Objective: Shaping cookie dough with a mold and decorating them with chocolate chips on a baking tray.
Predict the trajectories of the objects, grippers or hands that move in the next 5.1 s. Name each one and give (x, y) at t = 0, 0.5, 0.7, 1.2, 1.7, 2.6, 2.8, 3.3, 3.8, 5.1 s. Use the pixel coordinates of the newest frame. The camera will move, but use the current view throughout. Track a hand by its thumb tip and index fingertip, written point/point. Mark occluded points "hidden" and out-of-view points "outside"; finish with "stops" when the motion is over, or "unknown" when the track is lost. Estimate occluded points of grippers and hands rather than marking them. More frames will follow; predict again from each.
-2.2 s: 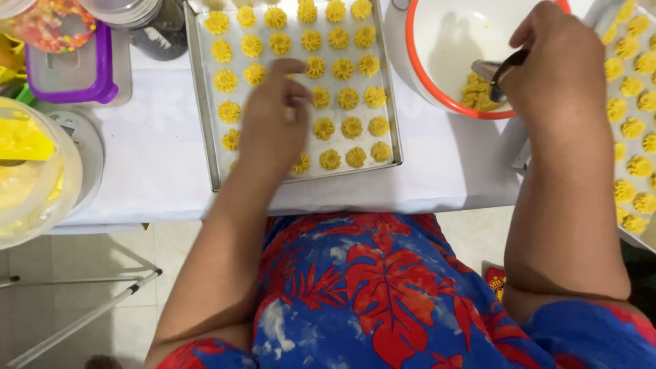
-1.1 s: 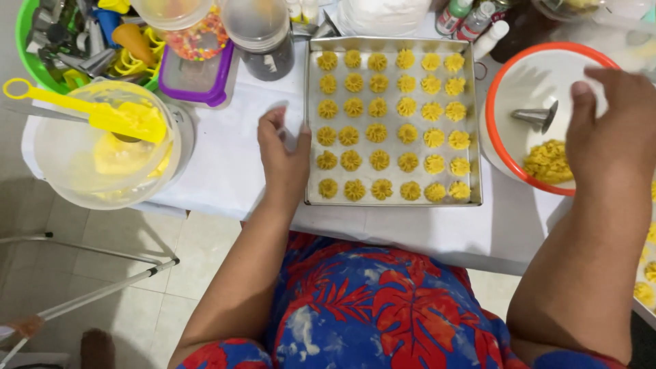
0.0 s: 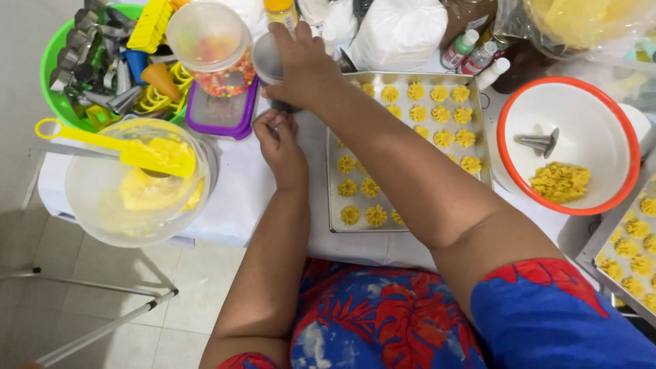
clear jar of chocolate chips: (277, 66) (309, 76) (326, 106) (340, 113) (367, 101) (373, 99) (372, 97) (370, 98) (372, 93) (297, 75)
round clear plastic jar lid: (275, 56) (324, 61) (351, 98) (445, 88) (422, 112) (416, 119) (416, 119) (416, 120) (415, 119) (416, 107)
left hand: (278, 120)/(275, 115) (279, 120)/(282, 106) (275, 123)/(321, 93) (303, 107)/(329, 95) (358, 86)/(341, 63) (366, 82)/(343, 55) (364, 79)/(343, 54) (363, 84)/(339, 53) (346, 79)/(348, 65) (311, 115)/(309, 110)
right hand: (265, 95)/(272, 33) (302, 108)/(321, 15) (329, 148)/(338, 57) (471, 88)/(433, 49) (466, 88)/(413, 83) (458, 92)/(403, 91) (456, 93)/(404, 94) (456, 93)/(404, 95) (455, 93)/(407, 98) (461, 86)/(404, 83)

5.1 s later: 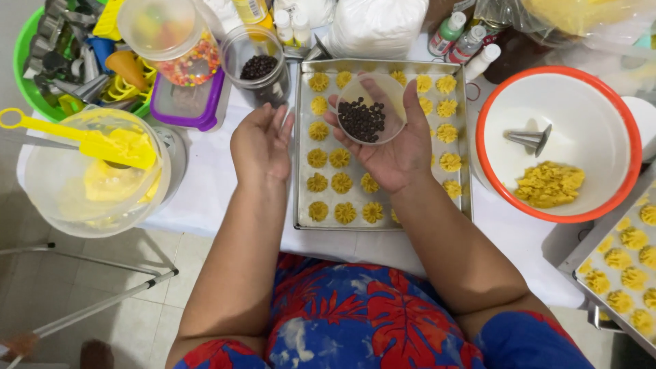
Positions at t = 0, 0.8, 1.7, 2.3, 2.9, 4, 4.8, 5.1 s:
round clear plastic jar lid: (371, 108) (361, 78) (330, 51) (347, 72) (347, 84) (336, 62) stops
left hand: (268, 112)/(268, 107) (338, 67)/(359, 60) (283, 47)/(312, 25) (295, 52)/(338, 40) (302, 55)/(350, 50) (289, 46)/(326, 34) stops
right hand: (414, 85)/(359, 80) (401, 43)/(383, 43) (400, 78)/(391, 60) (403, 54)/(400, 58) (357, 90)/(354, 82) (405, 91)/(404, 96) (401, 101)/(400, 103) (412, 100)/(404, 96)

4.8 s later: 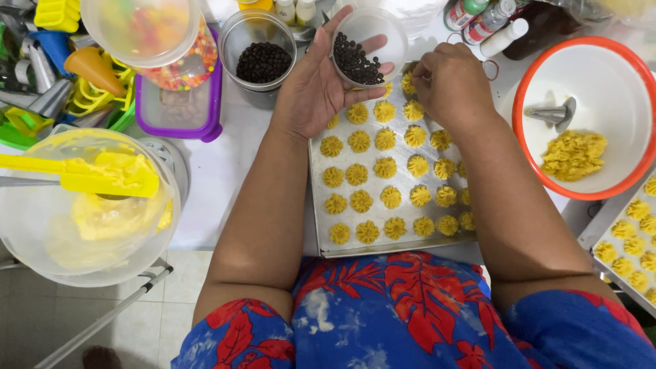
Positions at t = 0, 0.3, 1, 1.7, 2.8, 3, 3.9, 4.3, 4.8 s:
round clear plastic jar lid: (368, 46) (368, 47) (368, 47) (377, 64) (377, 69) (378, 70) (366, 46) stops
left hand: (320, 33)/(350, 9) (319, 35)/(349, 9) (320, 34)/(349, 10) (339, 41)/(367, 20) (342, 44)/(374, 26) (343, 45)/(375, 27) (321, 32)/(349, 9) stops
right hand: (421, 79)/(420, 82) (435, 78)/(425, 74) (431, 79)/(414, 73) (396, 59)/(388, 56) (388, 68)/(397, 67) (390, 73)/(397, 69) (435, 50)/(436, 56) (392, 81)/(391, 71) (386, 86)/(387, 77)

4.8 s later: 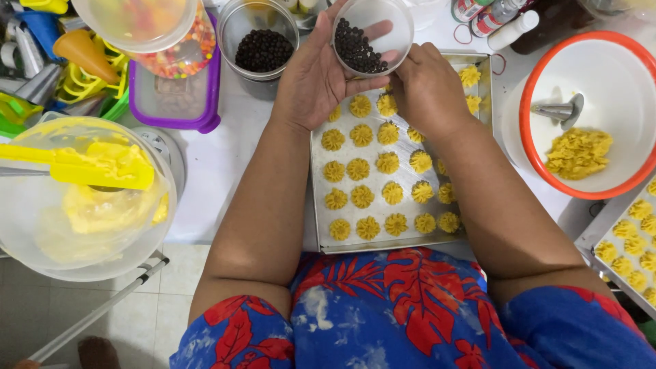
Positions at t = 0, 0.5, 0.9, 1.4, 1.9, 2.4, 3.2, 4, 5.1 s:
round clear plastic jar lid: (372, 35) (372, 36) (376, 39) (384, 59) (384, 63) (383, 64) (366, 21) (360, 21) (366, 24)
left hand: (322, 18)/outside (323, 20)/outside (329, 23)/outside (355, 36)/(383, 15) (358, 39)/(386, 17) (360, 39)/(387, 17) (313, 21)/outside (306, 24)/outside (313, 25)/outside
right hand: (392, 77)/(393, 69) (398, 79)/(384, 69) (449, 31)/(439, 25) (396, 54)/(390, 52) (388, 59)/(384, 58) (389, 71)/(381, 58) (431, 38)/(434, 41) (366, 67)/(368, 59) (413, 67)/(401, 58)

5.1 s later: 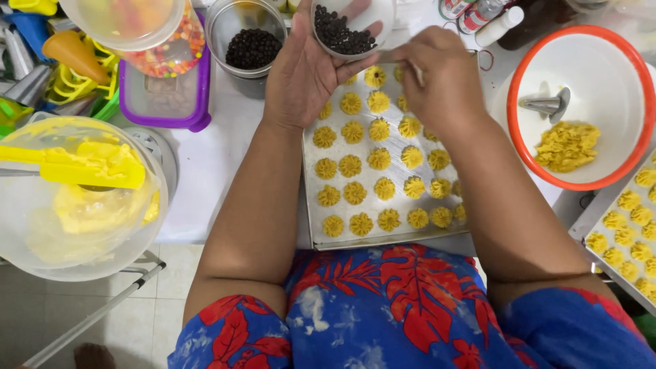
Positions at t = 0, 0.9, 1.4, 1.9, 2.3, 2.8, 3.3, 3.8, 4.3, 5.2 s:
round clear plastic jar lid: (353, 21) (420, 196) (414, 205) (412, 201) (418, 198) (416, 202) stops
left hand: (300, 21)/outside (389, 191)/(402, 151) (388, 189)/(404, 157) (389, 187)/(407, 157) (390, 194)/(403, 157) stops
right hand: (402, 63)/(389, 54) (476, 181)/(471, 172) (413, 193)/(413, 193) (412, 193)/(415, 195) (453, 136)/(455, 137) (462, 68)/(452, 71) (454, 71)/(447, 70) stops

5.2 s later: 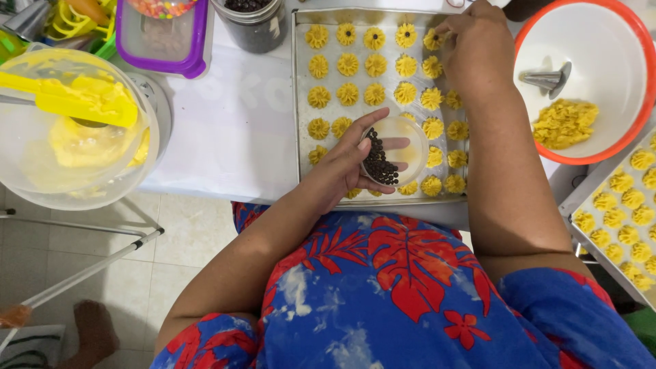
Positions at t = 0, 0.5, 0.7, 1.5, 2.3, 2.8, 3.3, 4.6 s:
round clear plastic jar lid: (394, 151) (388, 144) (385, 143) (379, 147) (388, 156) (386, 154) (386, 152) (358, 150)
left hand: (369, 142)/(387, 111) (353, 131)/(379, 107) (350, 127)/(375, 105) (352, 130)/(376, 103) (357, 139)/(385, 115) (357, 137)/(381, 113) (358, 137)/(380, 111) (328, 130)/(354, 103)
right hand: (457, 34)/(442, 28) (427, 41)/(418, 48) (380, 116)/(379, 112) (388, 136)/(377, 125) (343, 23)/(344, 25) (319, 23)/(317, 28) (325, 31)/(316, 27) (360, 123)/(365, 124)

